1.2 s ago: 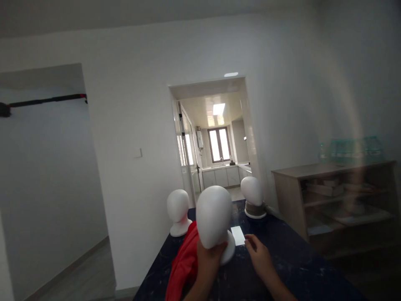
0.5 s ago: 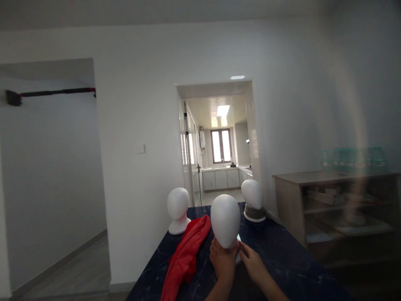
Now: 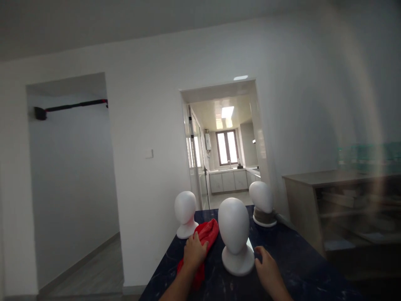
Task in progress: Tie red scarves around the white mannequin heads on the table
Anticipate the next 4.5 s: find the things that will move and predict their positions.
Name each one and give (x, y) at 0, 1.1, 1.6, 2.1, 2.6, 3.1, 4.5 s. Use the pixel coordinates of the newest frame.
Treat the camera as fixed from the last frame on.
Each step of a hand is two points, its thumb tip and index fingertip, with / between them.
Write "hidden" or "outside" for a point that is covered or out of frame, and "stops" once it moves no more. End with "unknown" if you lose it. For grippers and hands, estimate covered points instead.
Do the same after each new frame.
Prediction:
light red scarf: (200, 249) (196, 252) (195, 271) (197, 296) (197, 258) (227, 300) (212, 231)
left hand: (205, 242)/(199, 233) (195, 221)/(194, 225) (193, 241)/(194, 247) unknown
right hand: (259, 259)/(253, 250) (261, 263)/(256, 255) (226, 262)/(220, 264) (214, 263)/(213, 263) (246, 241)/(234, 226) (244, 271)/(229, 262) (257, 227)/(256, 228)

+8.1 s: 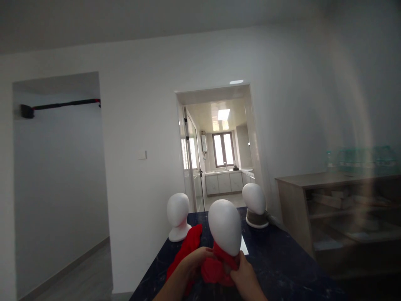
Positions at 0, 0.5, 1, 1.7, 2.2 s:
white foam mannequin head: (226, 233) (226, 233) (226, 233) (226, 233) (213, 235)
right hand: (230, 268)/(231, 253) (239, 262)/(239, 257) (218, 286)/(218, 295) (224, 268)/(223, 272) (224, 265)/(227, 269)

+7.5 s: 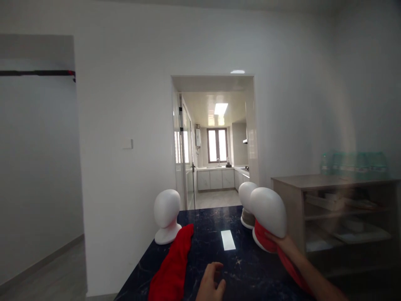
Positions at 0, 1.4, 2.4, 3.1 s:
light red scarf: (271, 242) (283, 255) stops
deep red scarf: (172, 266) (172, 266) hidden (211, 278)
left hand: (222, 283)/(223, 268) (210, 280)/(208, 259) unknown
right hand: (268, 234)/(271, 225) (232, 250)/(232, 250) (226, 267)/(226, 273) (227, 264)/(217, 262)

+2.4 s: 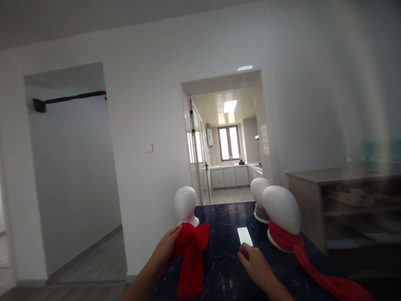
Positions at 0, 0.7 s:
right hand: (239, 253)/(239, 258) (239, 248)/(230, 247)

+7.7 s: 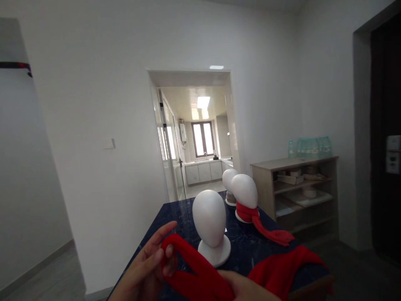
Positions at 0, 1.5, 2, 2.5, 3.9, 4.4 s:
deep red scarf: (202, 276) (227, 191) (191, 240) (206, 260) (215, 257) (214, 257)
left hand: (167, 251)/(171, 225) (164, 194)/(166, 188) (163, 250)/(167, 239) (200, 267)/(205, 259) (218, 253)/(219, 249) (216, 258)/(217, 255)

